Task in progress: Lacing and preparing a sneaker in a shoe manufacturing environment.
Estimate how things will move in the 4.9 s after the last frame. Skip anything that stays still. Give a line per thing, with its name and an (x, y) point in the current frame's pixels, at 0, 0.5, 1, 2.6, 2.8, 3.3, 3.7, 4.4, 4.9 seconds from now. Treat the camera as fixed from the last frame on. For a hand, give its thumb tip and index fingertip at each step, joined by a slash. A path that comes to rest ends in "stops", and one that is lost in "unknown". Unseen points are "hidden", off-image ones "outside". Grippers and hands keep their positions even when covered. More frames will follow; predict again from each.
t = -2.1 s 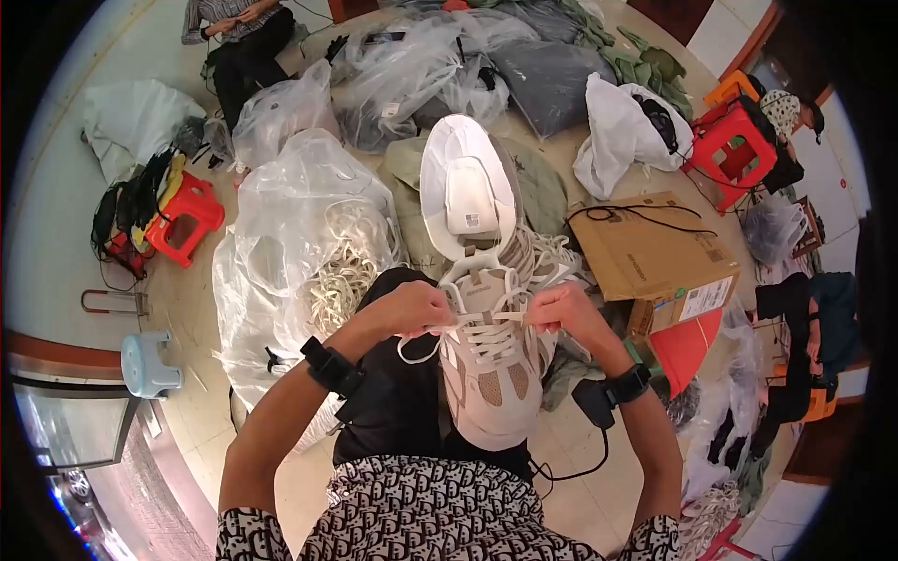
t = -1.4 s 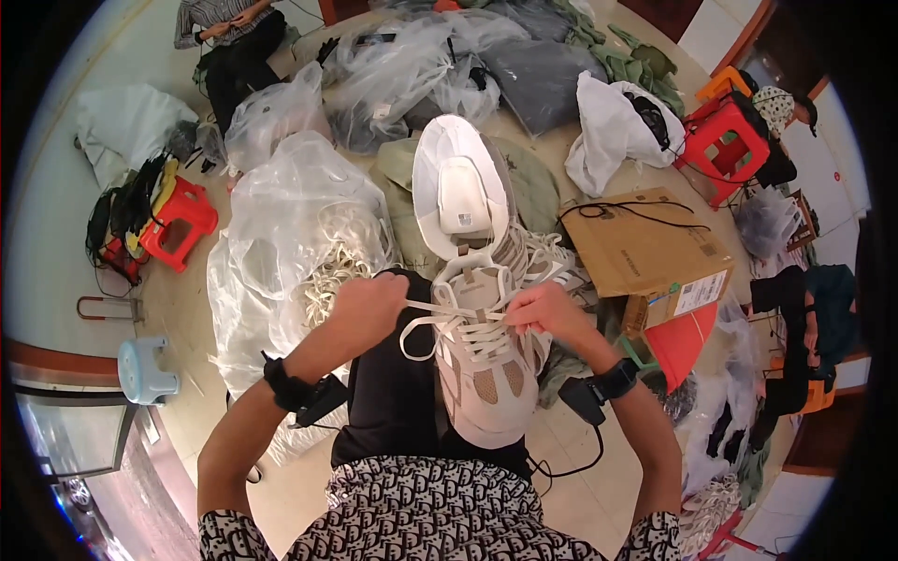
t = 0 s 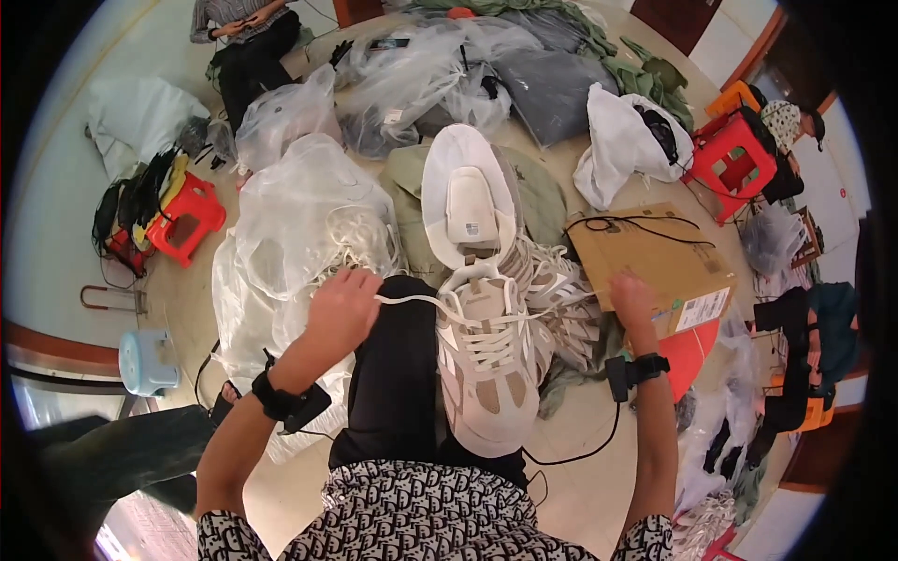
beige and white sneaker: (480, 306) (483, 307) (482, 307) (476, 307) (481, 308) (469, 305) (470, 302) (458, 310) (465, 312)
left hand: (373, 298)/(374, 289) (422, 317)/(424, 306) (404, 329)/(413, 318) (184, 288)/(193, 273) (170, 290)/(177, 274) (141, 327)/(145, 310) (218, 339)/(230, 328) (211, 336)/(225, 334) (276, 401)/(285, 406)
right hand: (617, 286)/(612, 279) (535, 308)/(537, 309) (569, 285)/(570, 286) (714, 287)/(712, 272) (729, 296)/(728, 282) (718, 292)/(716, 278) (686, 289)/(682, 276) (606, 298)/(599, 280) (376, 371)/(369, 358)

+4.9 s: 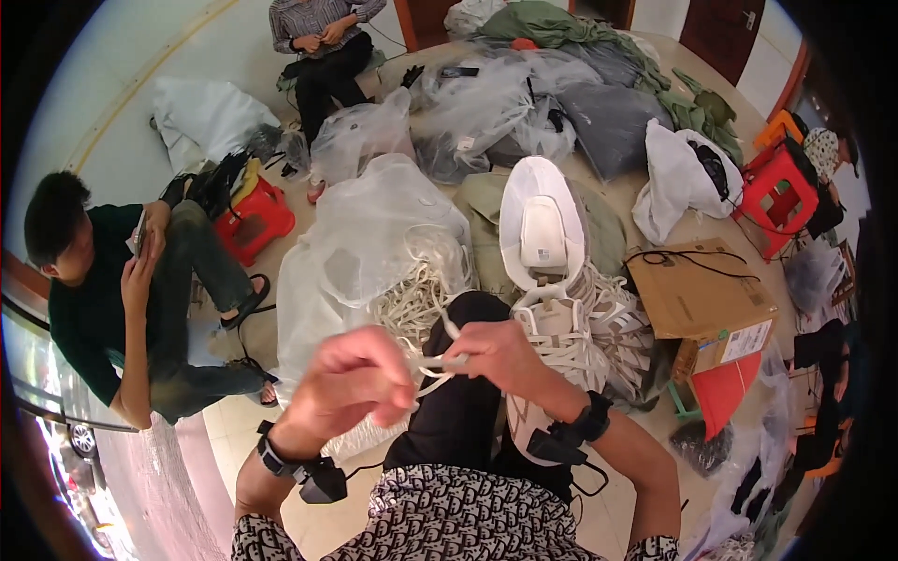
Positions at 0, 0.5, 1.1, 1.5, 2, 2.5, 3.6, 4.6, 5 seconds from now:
left hand: (383, 376)/(391, 381) (266, 260)/(275, 247) (188, 292)/(191, 286) (449, 325)/(451, 317) (526, 347)/(524, 343) (526, 346)/(522, 342) (523, 344)/(515, 344) (536, 341)/(526, 341) (557, 324)/(552, 324)
right hand: (455, 371)/(449, 359) (696, 272)/(694, 249) (770, 325)/(765, 323) (644, 326)/(639, 313) (546, 349)/(538, 331) (553, 359)/(546, 337) (598, 341)/(591, 337) (581, 348)/(576, 345) (576, 346)/(582, 347)

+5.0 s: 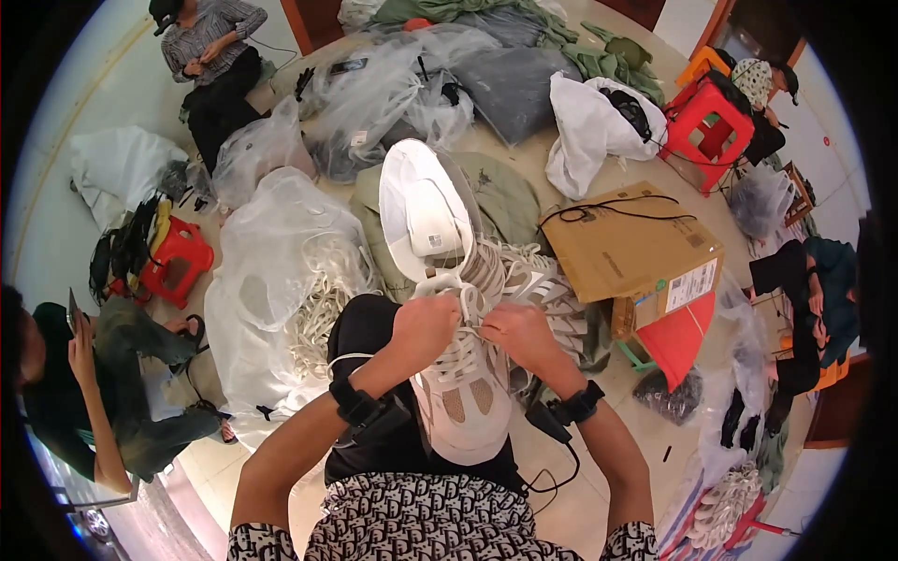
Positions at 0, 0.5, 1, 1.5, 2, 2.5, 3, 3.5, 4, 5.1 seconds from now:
flat cream shoelace: (456, 346) (454, 350) (451, 352) (439, 339) (449, 335) stops
left hand: (455, 314)/(453, 313) (462, 318)/(465, 320) (462, 324)/(458, 325) (413, 321)/(427, 319) (252, 272)/(258, 268) (201, 298)/(204, 292) (202, 303)/(208, 297) (200, 316)/(199, 306) (255, 308)/(258, 299) (323, 326)/(331, 321)
right hand: (483, 332)/(491, 331) (490, 328)/(493, 328) (486, 328)/(492, 321) (419, 370)/(423, 359) (642, 229)/(633, 228) (704, 244)/(695, 238) (707, 240)/(701, 243) (700, 181)/(709, 181) (540, 303)/(533, 296) (483, 328)/(486, 328)

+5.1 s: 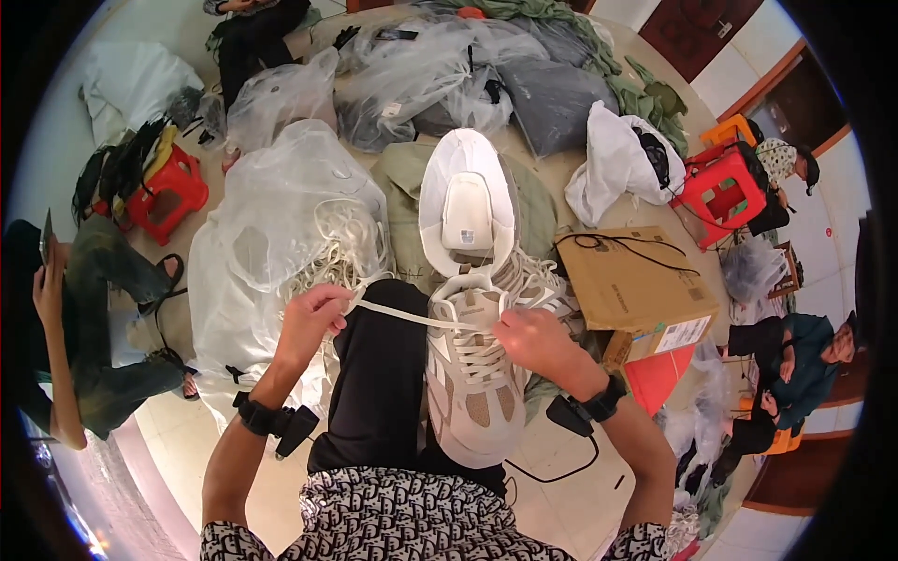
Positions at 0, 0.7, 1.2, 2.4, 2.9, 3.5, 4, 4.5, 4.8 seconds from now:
left hand: (339, 302)/(348, 298) (202, 308)/(204, 299) (214, 299)/(216, 290) (444, 347)/(447, 342) (445, 344)/(445, 338) (438, 343)/(440, 337) (439, 346)/(440, 342) (427, 326)/(428, 321) (431, 328)/(432, 326)
right hand: (507, 336)/(510, 337) (510, 338)/(513, 339) (593, 318)/(585, 321) (495, 332)/(491, 324) (501, 331)/(496, 322) (556, 316)/(549, 304) (519, 299)/(513, 287) (516, 296)/(510, 285) (516, 285)/(512, 283)

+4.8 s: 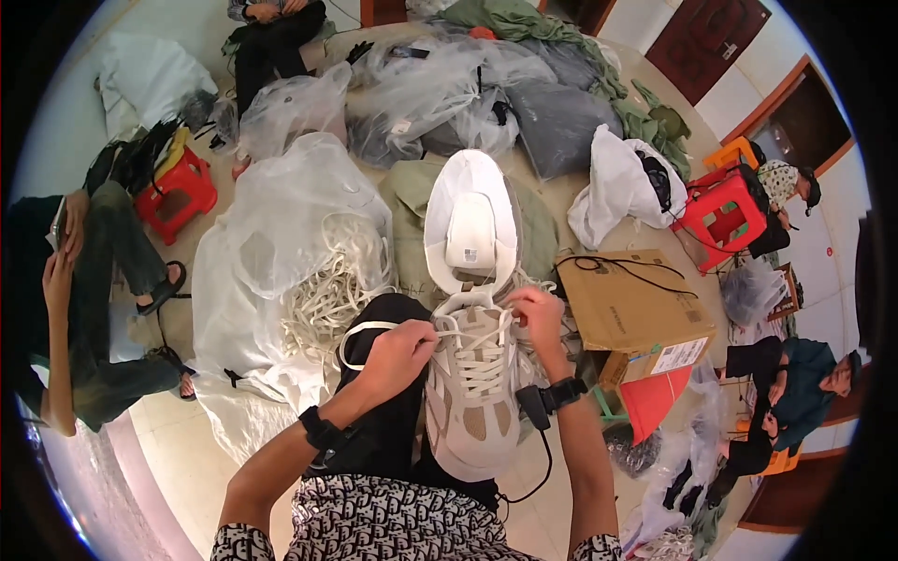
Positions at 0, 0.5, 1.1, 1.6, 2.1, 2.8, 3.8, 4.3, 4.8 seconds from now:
left hand: (430, 342)/(431, 340) (431, 346)/(432, 343) (434, 350)/(433, 347) (431, 348)/(431, 345) (439, 353)/(442, 347) (437, 345)/(439, 340) (449, 357)/(455, 347) (443, 348)/(446, 342) (441, 345)/(445, 340)
right hand: (515, 303)/(511, 302) (504, 329)/(495, 314) (578, 291)/(571, 263) (761, 339)/(763, 318) (615, 320)/(609, 314) (473, 347)/(467, 330) (496, 341)/(490, 323) (474, 342)/(470, 320) (477, 355)/(468, 343)

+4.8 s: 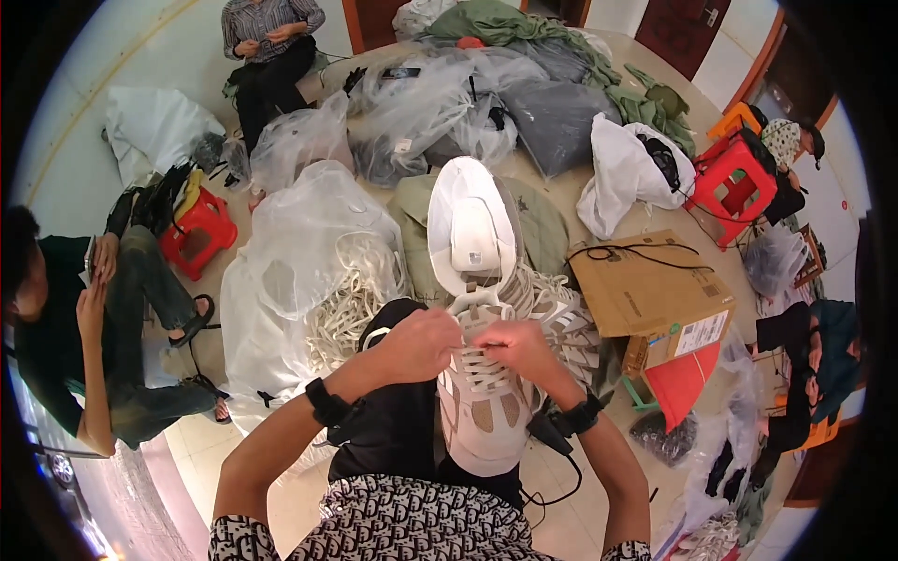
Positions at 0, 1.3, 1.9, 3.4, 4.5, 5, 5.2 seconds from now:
left hand: (450, 344)/(454, 339) (452, 339)/(451, 335) (447, 341)/(444, 339) (457, 307)/(469, 297) (467, 334)/(458, 329) (473, 333)/(473, 331) (484, 330)/(482, 329)
right hand: (488, 351)/(478, 340) (526, 334)/(522, 331) (522, 342)/(519, 341) (510, 332)/(510, 330) (510, 335)/(512, 332) (517, 335)/(518, 331) (522, 333)/(524, 331)

